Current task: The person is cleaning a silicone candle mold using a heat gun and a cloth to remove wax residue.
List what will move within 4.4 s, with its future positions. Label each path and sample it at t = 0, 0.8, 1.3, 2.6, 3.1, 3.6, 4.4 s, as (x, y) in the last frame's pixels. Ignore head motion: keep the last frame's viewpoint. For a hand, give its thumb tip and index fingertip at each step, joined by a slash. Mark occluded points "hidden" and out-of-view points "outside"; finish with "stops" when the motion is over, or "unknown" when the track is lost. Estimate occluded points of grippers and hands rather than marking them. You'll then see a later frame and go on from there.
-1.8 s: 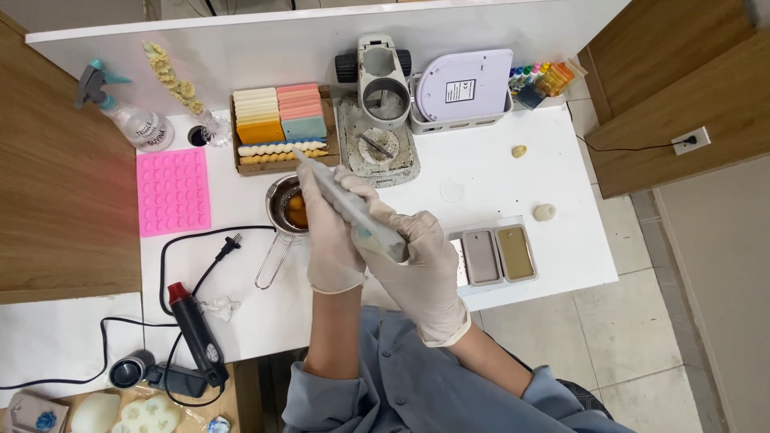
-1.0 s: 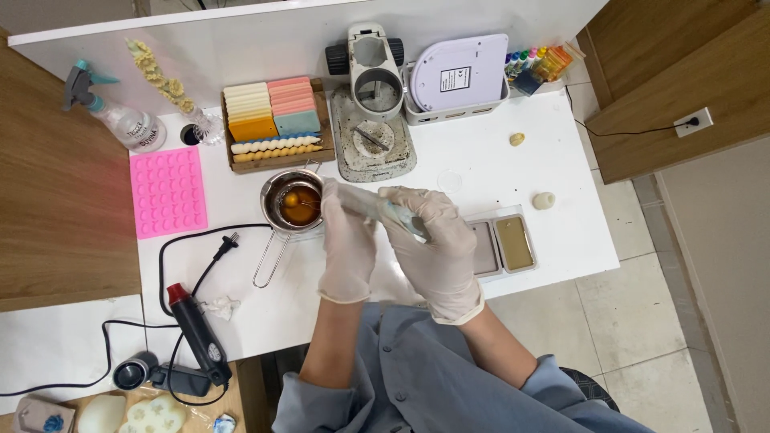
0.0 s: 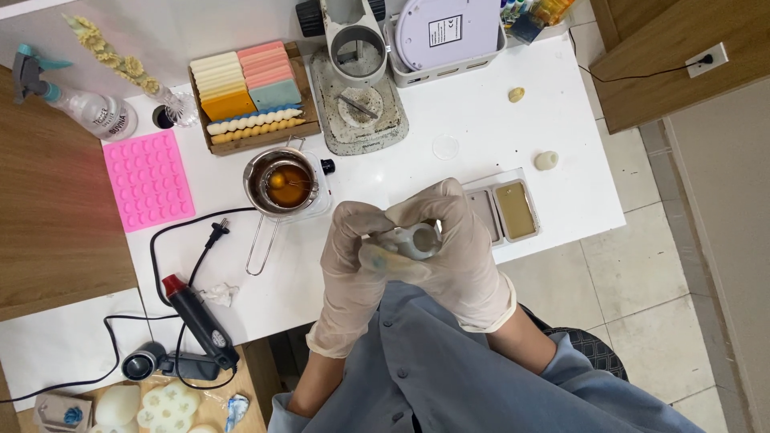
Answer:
long translucent silicone candle mold: (407, 242) (375, 234) (384, 215) (397, 289) (383, 261) (362, 240) (340, 161)
left hand: (393, 256)/(387, 230) (326, 188)/(330, 194) (365, 213)/(363, 219) (433, 297)/(405, 263) (386, 263)/(382, 240) (327, 232)/(354, 206) (371, 191)/(353, 164)
right hand: (373, 248)/(412, 223) (355, 229)/(376, 210) (402, 190)/(397, 194) (409, 295)/(426, 287) (390, 281)/(397, 259) (385, 232)/(383, 217) (388, 203)/(383, 184)

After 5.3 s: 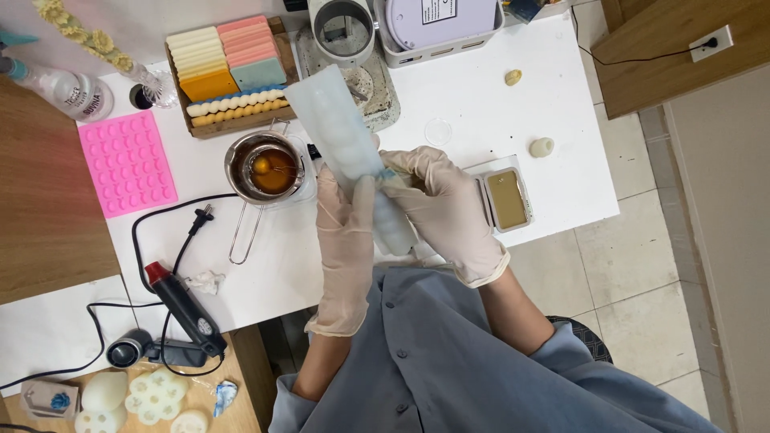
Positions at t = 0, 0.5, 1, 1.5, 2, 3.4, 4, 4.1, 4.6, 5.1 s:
long translucent silicone candle mold: (353, 160) (378, 170) (402, 178) (418, 188) (416, 216) (385, 233) (365, 227) (382, 229) (432, 254) (461, 242)
left hand: (371, 184)/(357, 156) (396, 189)/(380, 162) (413, 198)/(398, 163) (427, 215)/(411, 173) (413, 216)/(402, 181) (386, 232)/(380, 203) (346, 211)/(344, 193) (344, 211)/(354, 195) (397, 213)/(423, 208) (430, 221)/(447, 202)
right hand: (385, 183)/(379, 164) (399, 171)/(396, 150) (417, 159)/(417, 135) (441, 150)/(448, 134) (432, 208)/(437, 179) (389, 220)/(384, 221) (465, 220)/(432, 202) (469, 243)/(451, 200) (419, 285)/(422, 228) (435, 271)/(448, 211)

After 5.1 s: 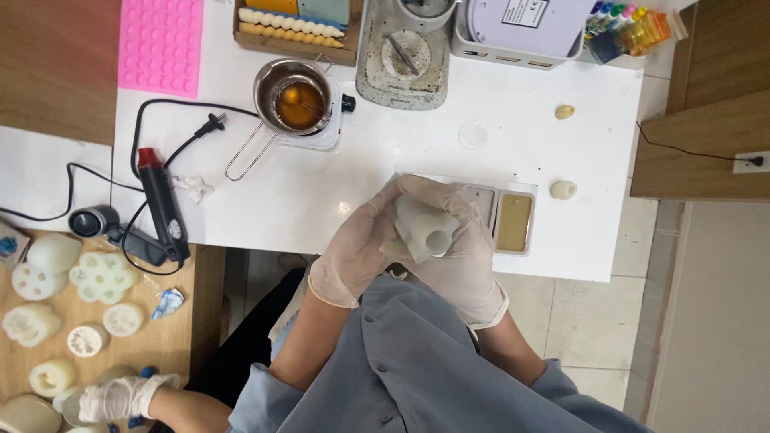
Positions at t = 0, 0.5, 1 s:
long translucent silicone candle mold: (421, 226) (429, 201) (381, 193)
left hand: (398, 198)/(421, 184) (389, 196)/(399, 181) (322, 185)/(344, 180)
right hand: (385, 246)/(414, 189) (418, 212)/(439, 186) (396, 175)/(393, 168)

